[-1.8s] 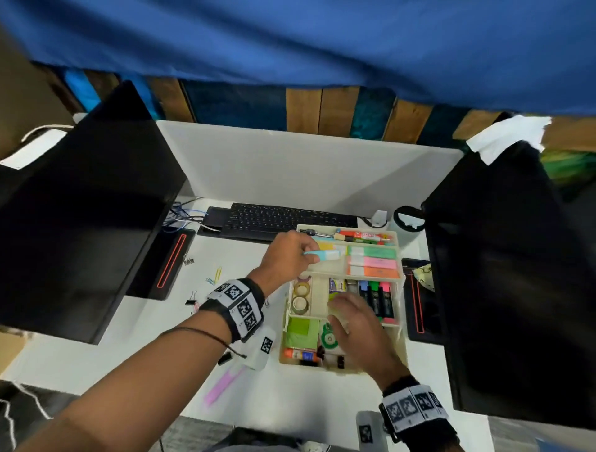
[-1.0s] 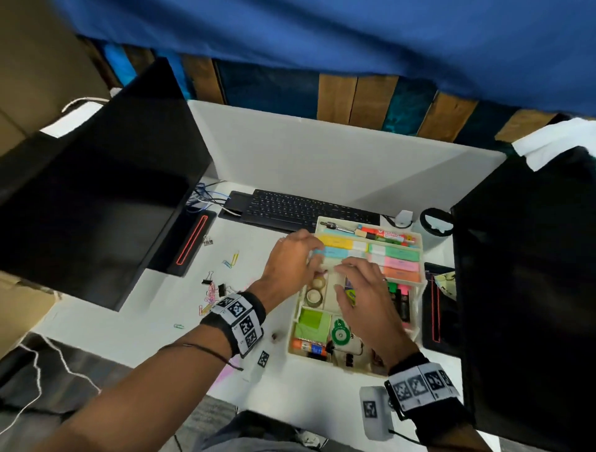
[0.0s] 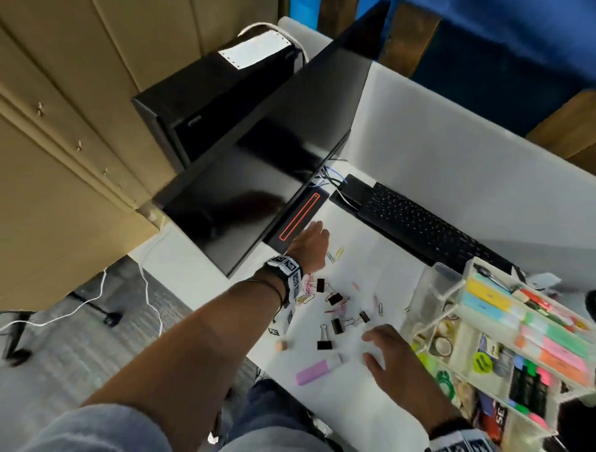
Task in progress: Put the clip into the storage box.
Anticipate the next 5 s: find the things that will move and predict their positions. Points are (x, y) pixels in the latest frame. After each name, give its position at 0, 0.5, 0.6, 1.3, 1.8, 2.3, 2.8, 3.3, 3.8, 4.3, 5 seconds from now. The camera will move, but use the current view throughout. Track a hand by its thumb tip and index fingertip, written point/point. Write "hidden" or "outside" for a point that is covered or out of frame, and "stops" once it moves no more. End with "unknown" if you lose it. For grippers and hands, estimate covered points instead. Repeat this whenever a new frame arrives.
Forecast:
purple highlighter: (318, 370) (318, 370) (318, 370) (318, 370) (343, 356) (468, 345) (521, 333) (498, 325) (497, 327) (487, 321) (487, 321)
small black binder clip: (313, 253) (309, 282) (309, 288) stops
left hand: (318, 254)/(323, 236) (306, 298)/(318, 279) (301, 303)/(311, 279) (303, 344)/(313, 347) (344, 363)/(329, 359) (473, 357)/(466, 348) (516, 345)/(505, 334) (501, 325)/(488, 319) (485, 325)/(506, 327) (480, 384)/(497, 377) (490, 391)/(490, 392)
right hand: (365, 358)/(362, 343) (360, 368)/(350, 341) (366, 368)/(352, 345) (361, 349)/(364, 349) (413, 358)/(407, 364) (488, 360)/(490, 346) (570, 388)/(581, 381) (560, 425)/(582, 427) (528, 403)/(532, 398) (491, 386)/(494, 386) (509, 400)/(502, 391)

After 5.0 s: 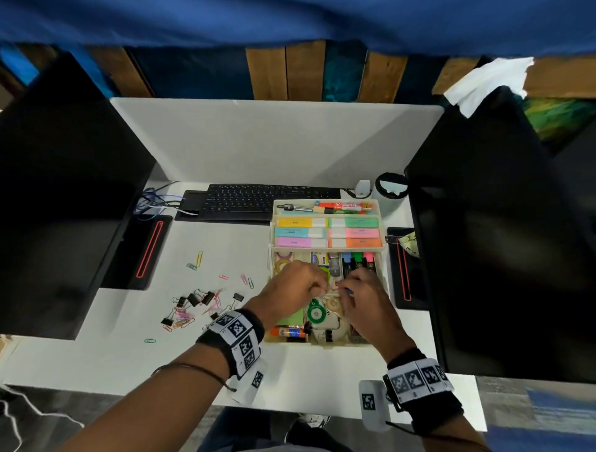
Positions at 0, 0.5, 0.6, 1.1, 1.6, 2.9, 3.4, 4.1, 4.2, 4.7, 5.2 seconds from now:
black binder clip: (208, 298) (208, 298) (208, 298) (208, 298) (208, 298) (208, 298) (208, 298) (208, 298) (208, 298) (208, 298) (209, 314)
black binder clip: hidden hidden hidden hidden (195, 301) (222, 305) (336, 324) hidden hidden hidden hidden
small black binder clip: (181, 302) (181, 302) (181, 302) (181, 302) (181, 302) (178, 296) (247, 311) hidden hidden hidden hidden
left hand: (324, 292)/(325, 293) (319, 298)/(324, 290) (317, 298)/(323, 286) (179, 321)/(188, 314) (171, 328)/(167, 316) (176, 296)/(170, 300) (239, 307)/(238, 311) (316, 330)/(315, 336) (320, 333)/(319, 335) (259, 333)/(263, 334) (185, 312)/(189, 296)
right hand: (342, 290)/(339, 287) (338, 298)/(336, 287) (337, 297)/(335, 287) (234, 314)/(231, 311) (203, 308)/(202, 301) (234, 314)/(231, 303) (345, 333)/(336, 326) (338, 336)/(336, 342) (341, 338)/(335, 340) (301, 320)/(293, 319) (220, 333)/(201, 325)

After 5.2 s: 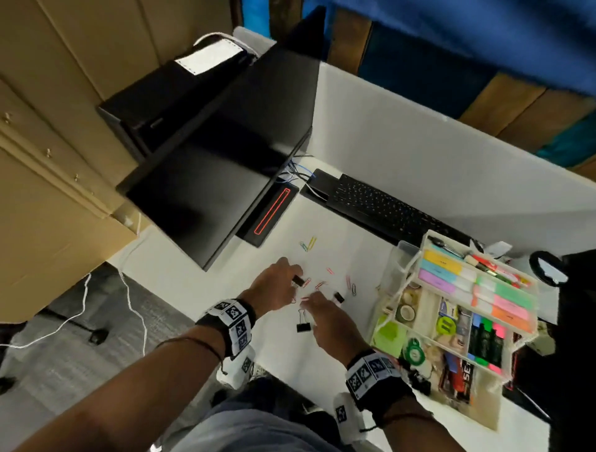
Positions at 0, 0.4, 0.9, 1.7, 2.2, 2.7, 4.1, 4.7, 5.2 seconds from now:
large black binder clip: (304, 327) (304, 327) (304, 327) (304, 327) (304, 327) (303, 327) (346, 327) (424, 373) (413, 368)
small black binder clip: (339, 297) (339, 297) (339, 297) (339, 297) (339, 297) hidden (444, 367) (444, 393) (435, 380)
black binder clip: (313, 313) (312, 316) (354, 321) (426, 386) hidden hidden hidden hidden hidden
black binder clip: (298, 281) (299, 278) (301, 274) (417, 366) hidden hidden hidden hidden hidden
left hand: (293, 289)/(299, 276) (300, 290)/(300, 280) (306, 282)/(294, 274) (430, 378)/(422, 372) (398, 356)/(402, 353) (283, 322)/(312, 327) (350, 336)/(356, 329) (435, 388)/(441, 379) (419, 376)/(423, 365)
right hand: (321, 326)/(303, 309) (312, 316)/(308, 314) (351, 327)/(353, 321) (434, 388)/(426, 376) (441, 388)/(437, 380) (351, 321)/(337, 303) (440, 379)/(442, 359) (446, 403)/(465, 416) (442, 394)/(457, 405)

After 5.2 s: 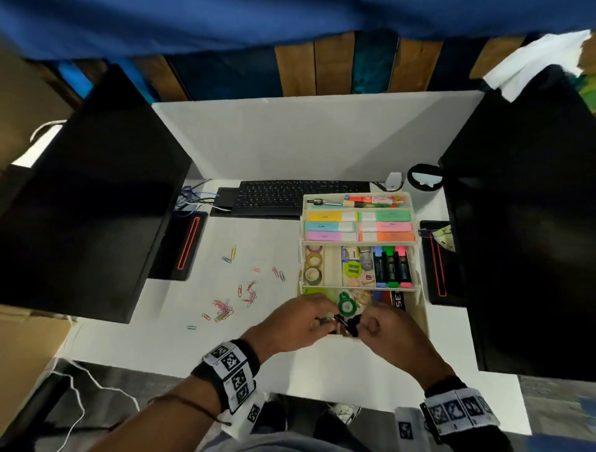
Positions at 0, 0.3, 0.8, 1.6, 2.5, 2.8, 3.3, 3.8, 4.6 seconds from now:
bunch of colored paper clips: (223, 309) (223, 309) (223, 309) (221, 309) (226, 298) (231, 305) (239, 307) (236, 307) (229, 297)
left hand: (333, 324)/(338, 313) (247, 315)/(250, 296) (213, 334)/(186, 299) (225, 315)/(205, 279) (226, 300)/(206, 268) (236, 282)/(223, 253) (236, 312)/(240, 289) (230, 332)/(232, 309) (217, 297)/(222, 296)
right hand: (361, 330)/(370, 333) (285, 294)/(276, 286) (263, 283)/(290, 263) (231, 293)/(243, 267) (233, 279)/(241, 256) (236, 257)/(244, 241) (241, 306)/(240, 287) (253, 307)/(248, 295) (248, 290)/(248, 292)

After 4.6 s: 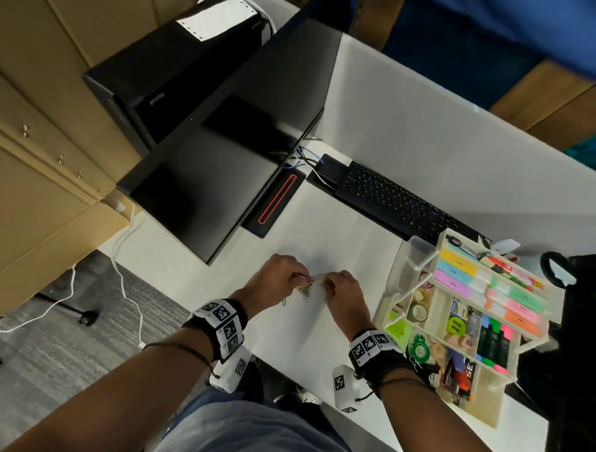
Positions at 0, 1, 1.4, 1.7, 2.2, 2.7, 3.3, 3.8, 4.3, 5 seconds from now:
bunch of colored paper clips: (306, 281) (415, 299) (439, 312) (441, 318) (437, 319) stops
left hand: (303, 281)/(308, 282) (422, 309)/(425, 310) (446, 317)/(440, 322) (451, 330)/(446, 319) (337, 301)/(350, 293) (275, 309)/(283, 263) (296, 294)/(298, 286) (289, 287)/(289, 290) (284, 302)/(289, 279) (290, 292)/(296, 284)
right hand: (327, 284)/(325, 285) (437, 320)/(439, 330) (466, 350)/(464, 341) (450, 354)/(448, 343) (438, 330)/(434, 324) (341, 311)/(350, 289) (300, 299)/(308, 277) (310, 296)/(302, 294) (331, 284)/(326, 284) (395, 300)/(393, 297)

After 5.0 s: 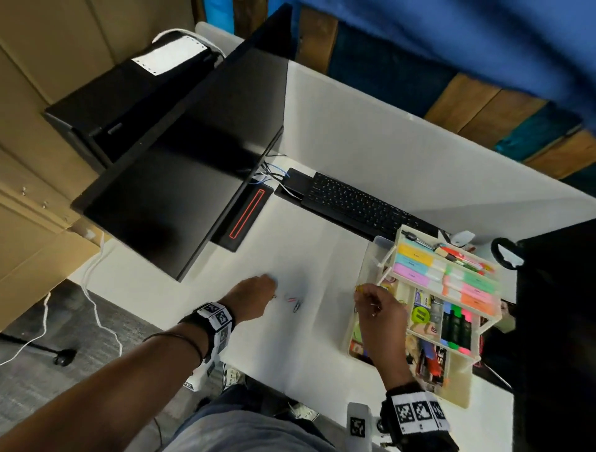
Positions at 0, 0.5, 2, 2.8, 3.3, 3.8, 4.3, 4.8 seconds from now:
left hand: (264, 301)/(270, 293) (297, 288)/(295, 296) (260, 309)/(258, 289) (258, 301)/(254, 305) (262, 295)/(250, 305) (392, 298)/(389, 304) (397, 302)/(404, 310) (379, 250)/(376, 247)
right hand: (359, 296)/(356, 293) (407, 309)/(403, 311) (308, 312)/(302, 291) (290, 296)/(291, 298) (309, 290)/(303, 290) (413, 310)/(414, 316) (412, 315)/(406, 318) (499, 301)/(502, 297)

